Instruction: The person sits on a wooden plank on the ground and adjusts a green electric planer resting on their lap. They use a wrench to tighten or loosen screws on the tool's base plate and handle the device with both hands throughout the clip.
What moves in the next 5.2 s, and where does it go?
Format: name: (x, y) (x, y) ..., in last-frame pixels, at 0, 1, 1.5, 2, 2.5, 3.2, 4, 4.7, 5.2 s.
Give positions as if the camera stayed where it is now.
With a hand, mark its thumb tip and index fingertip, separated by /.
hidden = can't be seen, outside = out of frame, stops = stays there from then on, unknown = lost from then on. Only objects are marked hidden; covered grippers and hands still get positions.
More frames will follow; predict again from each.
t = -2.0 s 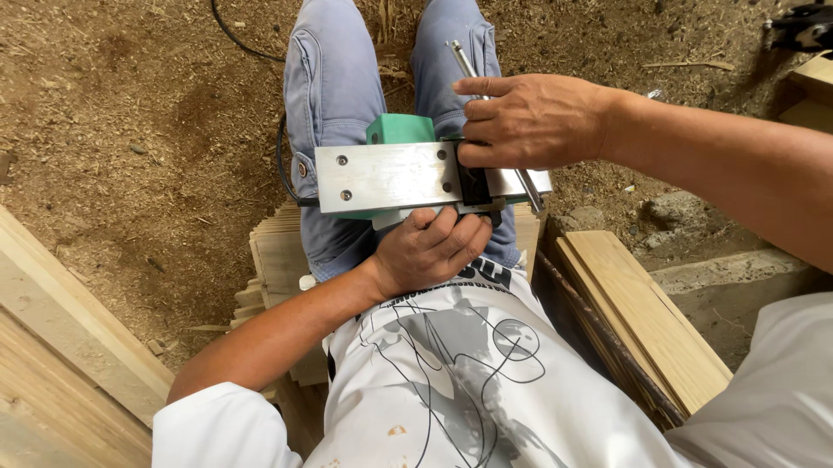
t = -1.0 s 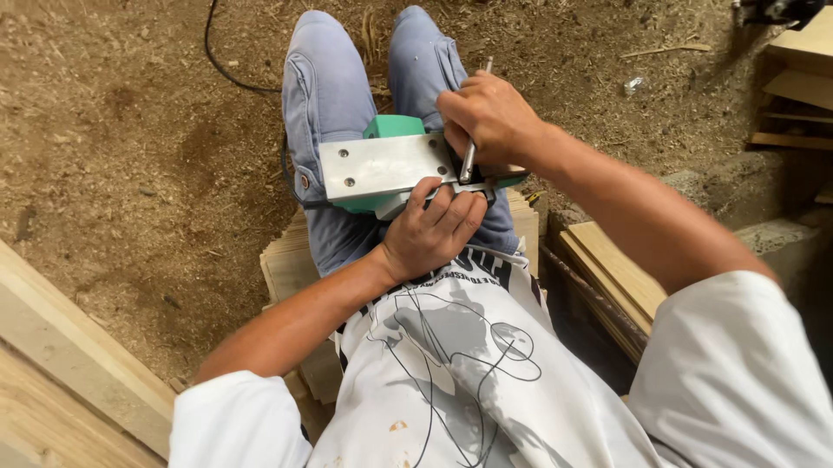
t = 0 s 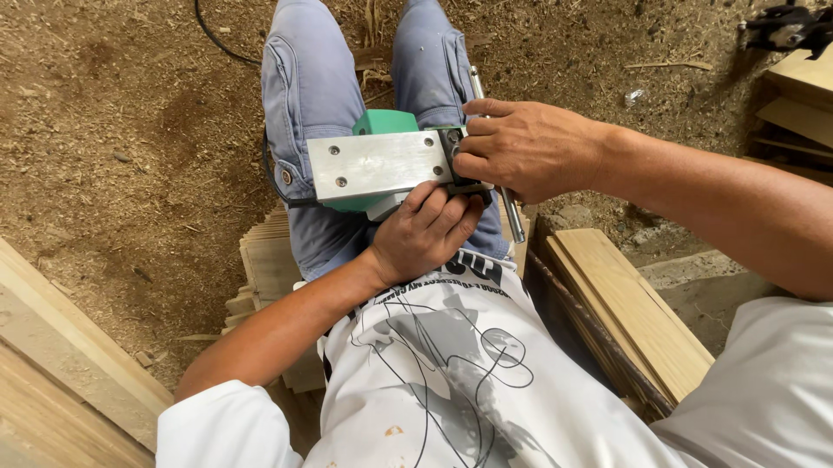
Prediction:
metal T-handle socket wrench: (496, 155) (492, 166) (475, 168) (499, 159) (490, 145) (485, 153) (489, 156) (642, 104) (581, 154)
left hand: (463, 222)/(478, 198) (462, 224)/(476, 201) (460, 230)/(470, 209) (459, 235)/(470, 214) (459, 232)/(471, 213) (462, 234)/(472, 216) (456, 239)/(468, 220) (452, 226)/(462, 218) (456, 224)/(473, 209)
right hand: (504, 177)/(474, 166) (462, 153)/(470, 151) (461, 175)/(464, 163) (496, 179)/(474, 152) (485, 171)/(476, 167) (464, 183)/(467, 165) (465, 169)/(475, 163) (612, 78)/(595, 81) (568, 141)/(561, 133)

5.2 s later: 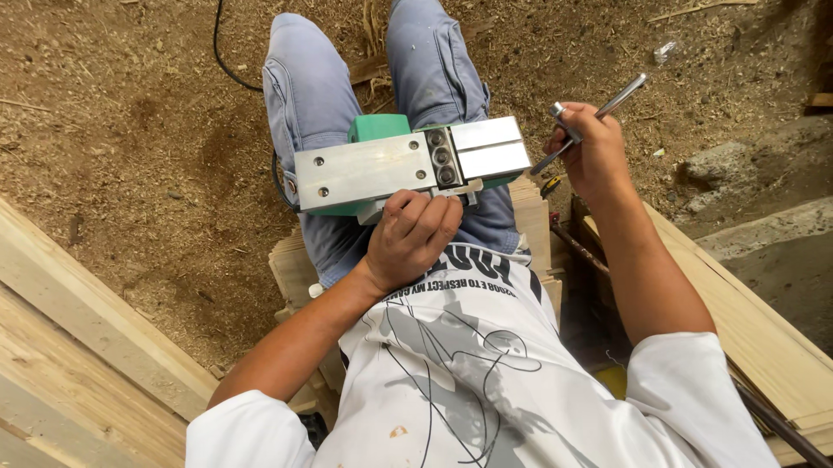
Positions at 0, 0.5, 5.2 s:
right hand: (569, 113)/(561, 107) (561, 131)/(550, 103) unknown

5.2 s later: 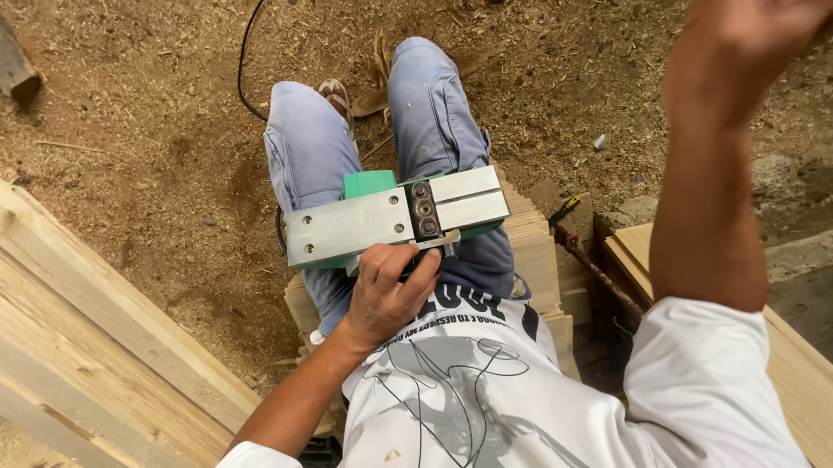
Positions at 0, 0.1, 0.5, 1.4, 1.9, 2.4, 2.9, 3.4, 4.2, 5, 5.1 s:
green electric planer: (396, 216) (395, 219) (393, 217) (386, 225) (382, 225) (374, 228) (372, 222) (374, 222) (380, 224) stops
slotted metal planer blade: hidden (586, 53) (483, 196) (427, 285) (425, 281) (436, 196) (415, 204) (415, 207) (423, 209) stops
left hand: (428, 269)/(434, 257) (431, 273)/(432, 258) (431, 273)/(423, 256) (424, 277)/(424, 282) (418, 274)/(421, 280) (407, 272)/(393, 275) (405, 270)/(393, 268) (402, 267)/(398, 257) (407, 262)/(409, 223) (414, 270)/(416, 228) (413, 267)/(415, 225)

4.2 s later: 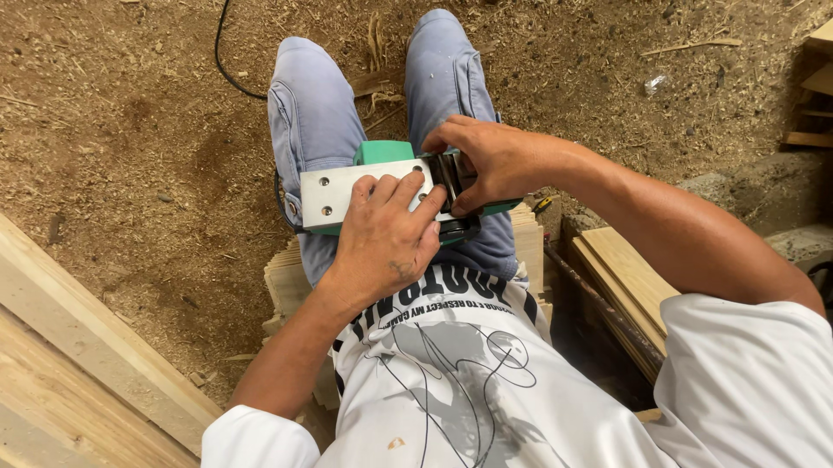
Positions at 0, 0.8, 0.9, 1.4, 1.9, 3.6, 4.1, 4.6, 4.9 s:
green electric planer: (409, 189) (411, 193) (410, 192) (408, 195) (409, 192) (417, 187) (421, 188) (428, 180) (427, 185)
metal T-handle socket wrench: hidden hidden hidden hidden hidden hidden hidden outside (498, 167)
left hand: (433, 230)/(439, 188) (437, 239)/(445, 195) (437, 237)/(444, 193) (447, 241)/(454, 197) (442, 239)/(445, 193) (452, 254)/(453, 184) (456, 252)/(459, 185) (444, 253)/(462, 181) (442, 253)/(465, 179)
right hand: (457, 215)/(425, 145) (465, 221)/(434, 152) (465, 220)/(435, 152) (469, 221)/(438, 157) (475, 216)/(442, 150) unknown

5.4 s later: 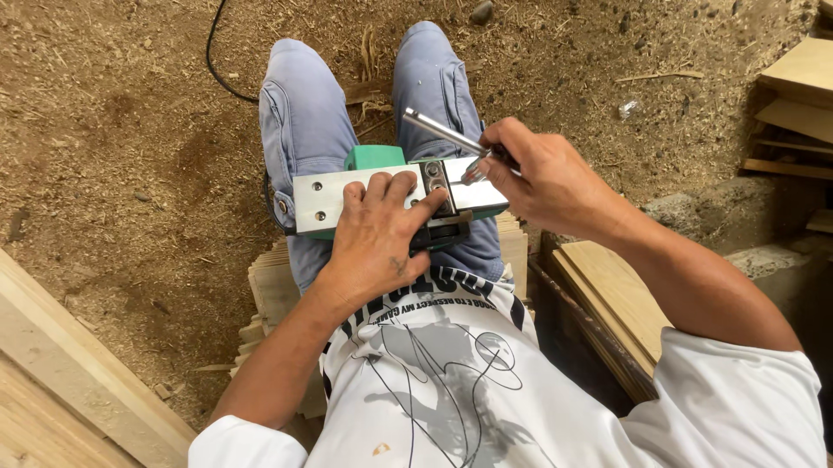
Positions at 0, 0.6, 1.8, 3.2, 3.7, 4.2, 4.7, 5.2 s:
metal T-handle socket wrench: (478, 149) (491, 146) (446, 193) (443, 199) (439, 196) (439, 197) (441, 189) (454, 187)
left hand: (420, 261)/(439, 193) (430, 257)/(440, 187) (415, 254)/(445, 234) (425, 266)/(445, 236) (449, 218)/(431, 209) (452, 209)/(436, 211) (451, 219)/(427, 219) (424, 257)/(449, 241)
right hand: (484, 171)/(493, 156) (495, 155)/(498, 144) (445, 205)/(445, 183) (446, 214)/(448, 193) (445, 212)/(455, 193) (386, 141)/(399, 81) (434, 206)/(442, 179) (458, 199)/(463, 188)

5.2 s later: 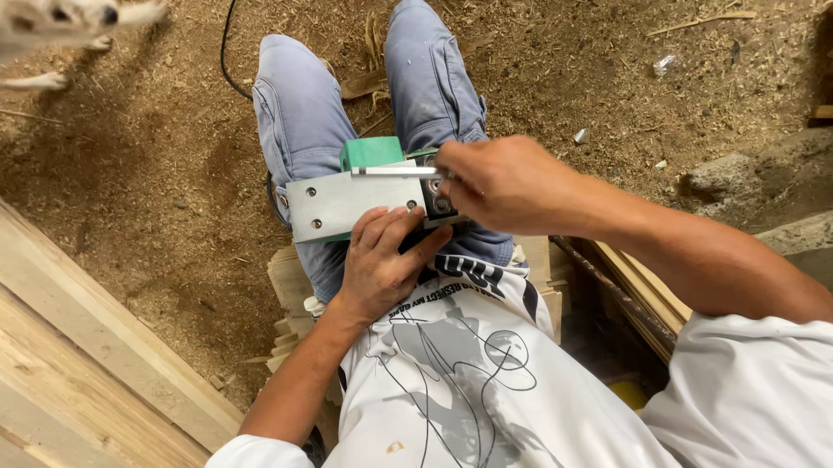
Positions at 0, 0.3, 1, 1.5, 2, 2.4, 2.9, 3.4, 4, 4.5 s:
green electric planer: (398, 199) (401, 193) (400, 193) (403, 189) (405, 182) (403, 187) (398, 190) (396, 188) (395, 192) (390, 193)
metal T-handle socket wrench: (440, 172) (474, 117) outside hidden hidden hidden hidden hidden hidden hidden
right hand: (444, 185)/(450, 172) (474, 132)/(473, 116) outside/(590, 3) unknown

